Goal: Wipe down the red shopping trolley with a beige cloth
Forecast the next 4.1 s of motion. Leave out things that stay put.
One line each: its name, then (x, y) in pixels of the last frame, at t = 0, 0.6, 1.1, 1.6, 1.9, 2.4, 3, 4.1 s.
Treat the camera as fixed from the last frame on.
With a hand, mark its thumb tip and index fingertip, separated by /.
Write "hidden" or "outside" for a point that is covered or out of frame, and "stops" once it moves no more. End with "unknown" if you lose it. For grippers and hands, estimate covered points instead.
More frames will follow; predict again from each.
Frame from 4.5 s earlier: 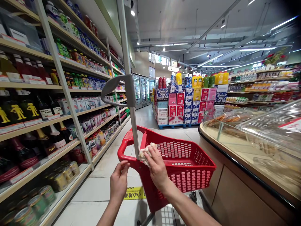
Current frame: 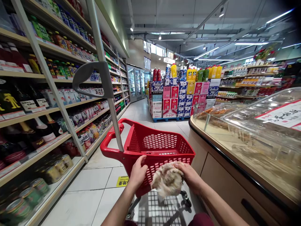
red shopping trolley: (153, 154) (153, 154) (153, 154) (153, 154) (152, 149) (152, 149) (161, 154) (162, 151)
beige cloth: (167, 180) (165, 182) (172, 161) (164, 170) (163, 161) (162, 151) (173, 158) (175, 154)
left hand: (150, 165)/(150, 157) (167, 169)/(164, 164) (164, 173)/(164, 173) (163, 168)/(165, 170) (145, 155)/(147, 152) (146, 157)/(149, 155) (149, 159)/(152, 157) (151, 156)/(155, 154)
right hand: (173, 165)/(169, 168) (168, 174)/(163, 168) (172, 162)/(174, 161) (165, 179)/(162, 165) unknown

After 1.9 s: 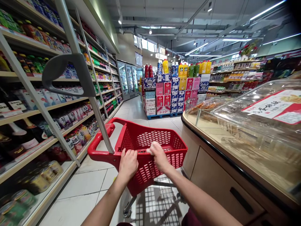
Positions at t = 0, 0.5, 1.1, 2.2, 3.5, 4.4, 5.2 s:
red shopping trolley: (142, 151) (143, 150) (152, 155) (154, 151) (153, 153) (151, 156) (154, 151)
beige cloth: (156, 161) (155, 150) (166, 156) (167, 152) (166, 152) (132, 171) (152, 163)
left hand: (136, 156)/(139, 153) (137, 158)/(141, 156) (141, 160)/(145, 158) (143, 157)/(147, 154) (125, 160)/(130, 148) (116, 163)/(119, 148) (116, 161)/(119, 146)

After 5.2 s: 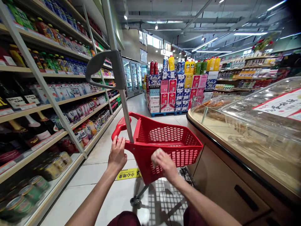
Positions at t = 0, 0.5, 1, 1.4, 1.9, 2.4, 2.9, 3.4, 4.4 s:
red shopping trolley: (159, 146) (158, 143) (157, 141) (155, 137) (152, 137) (153, 140) (153, 140) (154, 144) (151, 149)
beige cloth: (156, 156) (170, 139) (173, 152) (173, 132) (182, 140) (185, 157) (168, 141) (151, 148) (116, 107)
left hand: (122, 153)/(126, 139) (133, 151)/(135, 138) (172, 156)/(171, 156) (159, 148)/(160, 140) (144, 146)/(147, 140) (145, 148)/(148, 140) (144, 152)/(149, 143) (119, 149)/(122, 138) (118, 153)/(125, 140)
right hand: (159, 161)/(153, 158) (175, 151)/(169, 146) (175, 155)/(172, 145) (175, 141)/(170, 135) (184, 152)/(180, 146) (189, 158)/(184, 150) (170, 153)/(166, 148) (155, 158)/(148, 156) (124, 122)/(112, 119)

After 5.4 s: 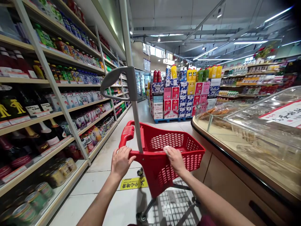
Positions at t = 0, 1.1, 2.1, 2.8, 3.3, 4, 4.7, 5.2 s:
red shopping trolley: (165, 153) (162, 144) (162, 143) (160, 143) (157, 145) (155, 144) (157, 146) (158, 145)
beige cloth: (166, 149) (157, 143) (170, 143) (142, 146) (148, 147) (168, 128) (148, 136) (169, 139)
left hand: (133, 154)/(132, 151) (156, 146)/(157, 140) (167, 146)/(166, 139) (159, 136)/(159, 137) (167, 141)/(168, 140) (163, 128)/(165, 124) (157, 136)/(159, 137) (166, 139)/(167, 140)
right hand: (168, 154)/(163, 148) (177, 147)/(171, 142) (182, 152)/(176, 142) (180, 148)/(177, 137) (180, 145)/(178, 136) (179, 144)/(177, 137) (183, 144)/(180, 138) (186, 144)/(183, 136)

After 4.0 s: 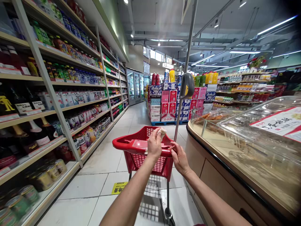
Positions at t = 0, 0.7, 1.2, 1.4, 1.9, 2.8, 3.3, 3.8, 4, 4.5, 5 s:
red shopping trolley: (148, 149) (150, 151) (151, 150) (151, 150) (151, 150) (145, 150) (148, 152) (151, 152) (150, 152) (150, 156) (149, 158)
beige cloth: (161, 133) (141, 140) (163, 144) (152, 141) (155, 145) (159, 146) (138, 148) (142, 153) (164, 159) (174, 160) (147, 157)
left hand: (157, 133)/(158, 129) (151, 141)/(153, 142) (159, 144)/(161, 145) (157, 142)/(158, 143) (155, 143)/(156, 144) (155, 147)/(157, 147) (143, 149)/(145, 147) (141, 153)/(145, 151) (163, 159)/(166, 158) (167, 166)/(170, 158) (147, 162)/(151, 155)
right hand: (173, 150)/(170, 143) (176, 150)/(174, 143) (179, 150)/(177, 141) (179, 150)/(177, 140) (178, 150)/(176, 140) (175, 147)/(173, 138) (179, 143)/(174, 137) (175, 145)/(171, 145) (175, 144)/(172, 140) (188, 157)/(182, 155) (190, 157)/(185, 154)

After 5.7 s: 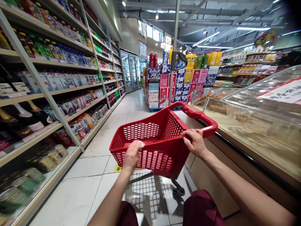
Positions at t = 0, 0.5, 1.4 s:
beige cloth: (141, 145) (117, 152) (151, 148)
left hand: (137, 151)/(141, 144) (120, 154)/(124, 147) (142, 152)/(148, 146)
right hand: (184, 138)/(182, 138) (190, 136)/(187, 137) (192, 137)/(190, 138)

